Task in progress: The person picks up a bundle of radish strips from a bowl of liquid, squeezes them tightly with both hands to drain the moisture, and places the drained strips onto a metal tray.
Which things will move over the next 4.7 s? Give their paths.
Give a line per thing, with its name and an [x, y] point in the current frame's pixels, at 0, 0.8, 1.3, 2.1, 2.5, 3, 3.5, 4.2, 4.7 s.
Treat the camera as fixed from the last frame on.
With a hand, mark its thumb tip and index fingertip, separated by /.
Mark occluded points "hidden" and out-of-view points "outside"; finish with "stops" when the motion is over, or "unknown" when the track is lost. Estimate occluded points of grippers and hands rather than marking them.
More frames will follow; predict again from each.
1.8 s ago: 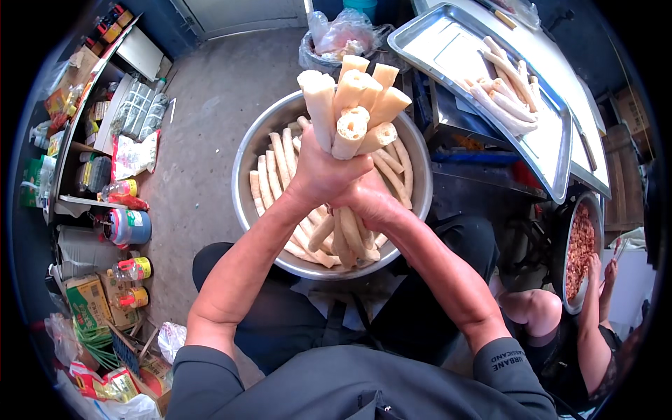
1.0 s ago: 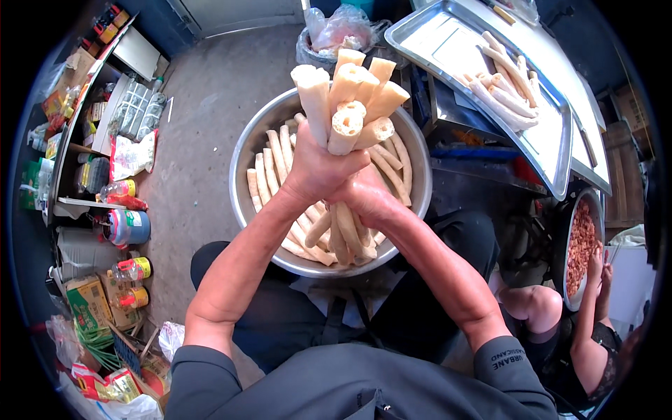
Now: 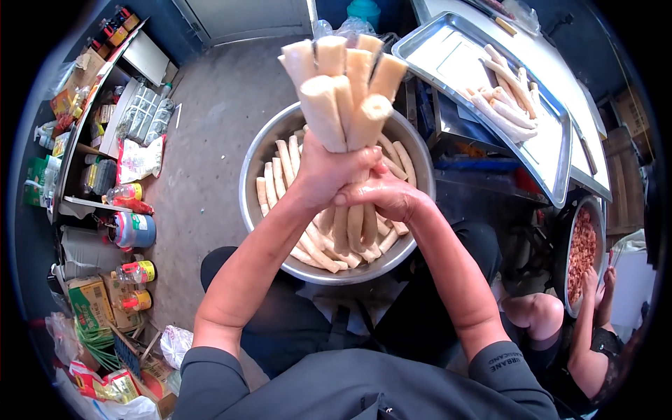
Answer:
bundle of pale radish strips: [345, 152] [350, 165] [352, 169] [353, 159] [355, 164] [344, 154] [339, 155] [344, 164] [344, 166]
left hand: [378, 153]/[375, 136] [371, 161]/[366, 140] [372, 169]/[368, 146] [384, 156]/[373, 141] [380, 182]/[378, 147] [365, 152]/[371, 134] [358, 149]/[359, 143] [364, 166]/[361, 154] [363, 166]/[361, 153]
right hand: [337, 201]/[329, 176] [334, 206]/[326, 174] [322, 200]/[325, 167] [335, 195]/[328, 168] [343, 193]/[339, 158] [330, 195]/[325, 163] [322, 210]/[317, 187] [321, 205]/[323, 165] [317, 201]/[322, 165]

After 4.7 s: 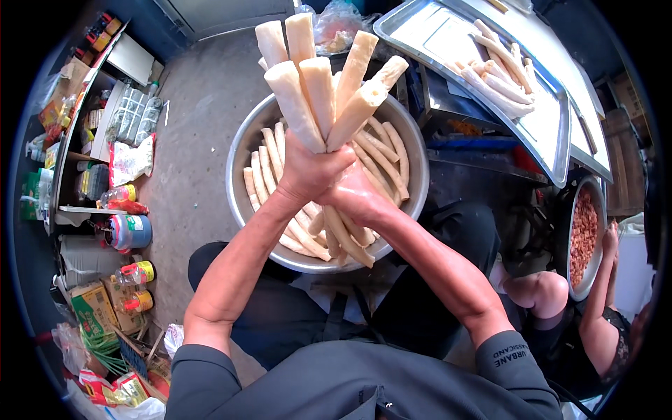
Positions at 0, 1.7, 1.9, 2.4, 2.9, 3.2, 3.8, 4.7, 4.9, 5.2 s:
bundle of pale radish strips: [328, 149] [324, 144] [326, 148] [326, 150] [320, 150] [322, 151] [325, 151] [292, 129] [296, 131] [318, 128]
single pale radish strip: hidden hidden hidden hidden hidden hidden hidden [345, 133] [369, 124] [359, 140]
left hand: [348, 148]/[344, 135] [342, 146]/[339, 120] [347, 151]/[343, 129] [350, 151]/[344, 127] [342, 147]/[337, 122] [341, 167]/[348, 118] [360, 154]/[354, 115] [303, 103]/[292, 90] [319, 124]/[311, 105] [346, 133]/[341, 108]
right hand: [300, 188]/[306, 150] [313, 204]/[300, 179] [314, 200]/[304, 163] [304, 191]/[302, 158] [311, 195]/[305, 168] [315, 193]/[307, 163] [311, 199]/[303, 172] [336, 130]/[334, 114] [345, 118]/[347, 99] [337, 138]/[340, 119]

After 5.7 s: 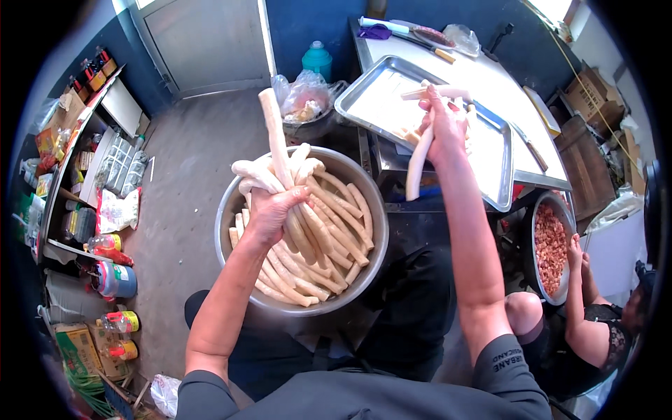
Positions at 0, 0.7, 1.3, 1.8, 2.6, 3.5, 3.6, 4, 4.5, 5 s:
bundle of pale radish strips: [288, 195] [293, 191] [272, 189] [281, 199] [296, 216] [289, 214] [288, 209] [299, 218] [305, 211] [297, 206]
single pale radish strip: [422, 142] [452, 96] stops
left hand: [308, 190]/[304, 173] [306, 189]/[308, 164] [283, 173]/[287, 161] [298, 189]/[292, 165] [312, 217]/[309, 197] [307, 211]/[301, 192] [304, 206]/[297, 186] [322, 220]/[308, 181] [321, 217]/[321, 186] [311, 202]/[314, 184]
right hand: [433, 87]/[430, 96] [315, 148]/[310, 142] [304, 185]/[294, 187] [278, 239]/[277, 192] [279, 240]/[280, 222] [275, 231]/[276, 209] [275, 224]/[275, 204] [286, 232]/[289, 214] [285, 235]/[289, 195] [292, 248]/[284, 222]

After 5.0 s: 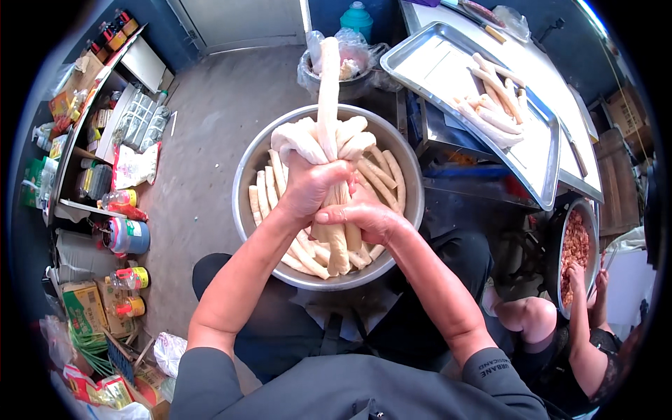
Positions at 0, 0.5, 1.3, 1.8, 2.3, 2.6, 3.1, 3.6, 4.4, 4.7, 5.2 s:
bundle of pale radish strips: [329, 168] [334, 173] [333, 176] [337, 178] [333, 167] [317, 164] [321, 166] [325, 171] [312, 158] [312, 160] [322, 164]
left hand: [345, 165]/[351, 145] [358, 175]/[356, 152] [356, 180]/[356, 158] [360, 190]/[361, 145] [351, 171]/[356, 140] [335, 156]/[336, 136] [344, 167]/[346, 143] [350, 177]/[348, 172] [330, 154]/[329, 133] [332, 156]/[330, 132] [343, 164]/[340, 150]
right hand: [319, 217]/[312, 184] [321, 217]/[313, 181] [309, 206]/[313, 174] [329, 212]/[321, 184] [318, 211]/[310, 197] [318, 206]/[301, 180] [313, 224]/[308, 208] [314, 224]/[309, 192] [311, 212]/[299, 199] [312, 218]/[314, 215] [317, 223]/[315, 205]

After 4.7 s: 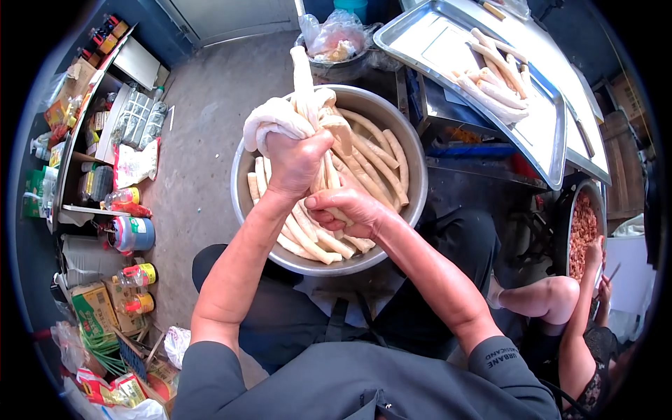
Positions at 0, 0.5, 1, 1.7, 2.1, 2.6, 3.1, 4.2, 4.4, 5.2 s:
bundle of pale radish strips: [309, 142] [319, 146] [319, 155] [321, 152] [319, 47] [449, 37] [452, 43] [455, 51] stops
bundle of pale radish strips: hidden hidden hidden hidden [294, 206] [294, 206] [294, 206] [294, 206] [294, 206] [308, 194]
left hand: [328, 136]/[325, 113] [340, 144]/[337, 130] [349, 157]/[344, 149] [348, 159]/[343, 151] [350, 41]/[344, 28] [459, 59]/[457, 42] [483, 30]/[467, 22] [274, 184]/[261, 171] [283, 192]/[262, 178] [295, 165]/[301, 169]
right hand: [310, 202]/[312, 198] [316, 206]/[314, 189] [306, 188]/[312, 158] [311, 188]/[312, 170] [310, 180]/[326, 139] [350, 184]/[347, 178] [338, 199]/[336, 197] [340, 207]/[337, 199] [333, 208]/[330, 194] [313, 191]/[329, 173]

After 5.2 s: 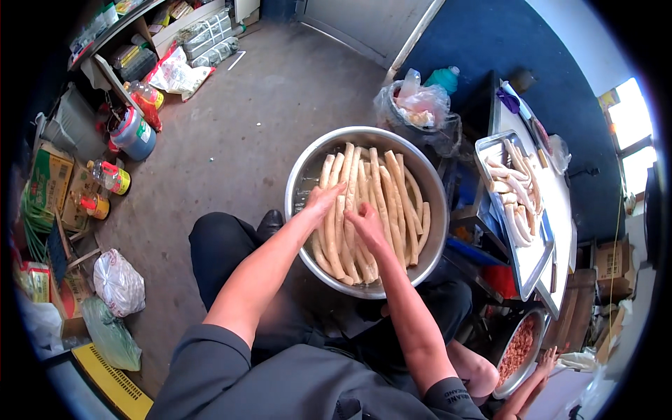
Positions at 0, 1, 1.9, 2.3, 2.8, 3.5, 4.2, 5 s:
bundle of pale radish strips: [339, 213] [338, 215] [365, 210] [365, 211] [366, 209] [355, 207] [357, 209] [369, 211]
left hand: [344, 184]/[339, 188] [338, 198]/[336, 194] [370, 204]/[368, 182] [361, 191]/[368, 182] [386, 210]/[377, 186] [364, 200]/[369, 183] [360, 203]/[366, 185] [378, 212]/[383, 186]
right hand: [345, 213]/[359, 205] [346, 217]/[349, 209] [368, 189]/[364, 182] [370, 207]/[372, 183] [347, 207]/[374, 180] [366, 205]/[374, 189] [368, 205]/[373, 194] [388, 192]/[385, 182]

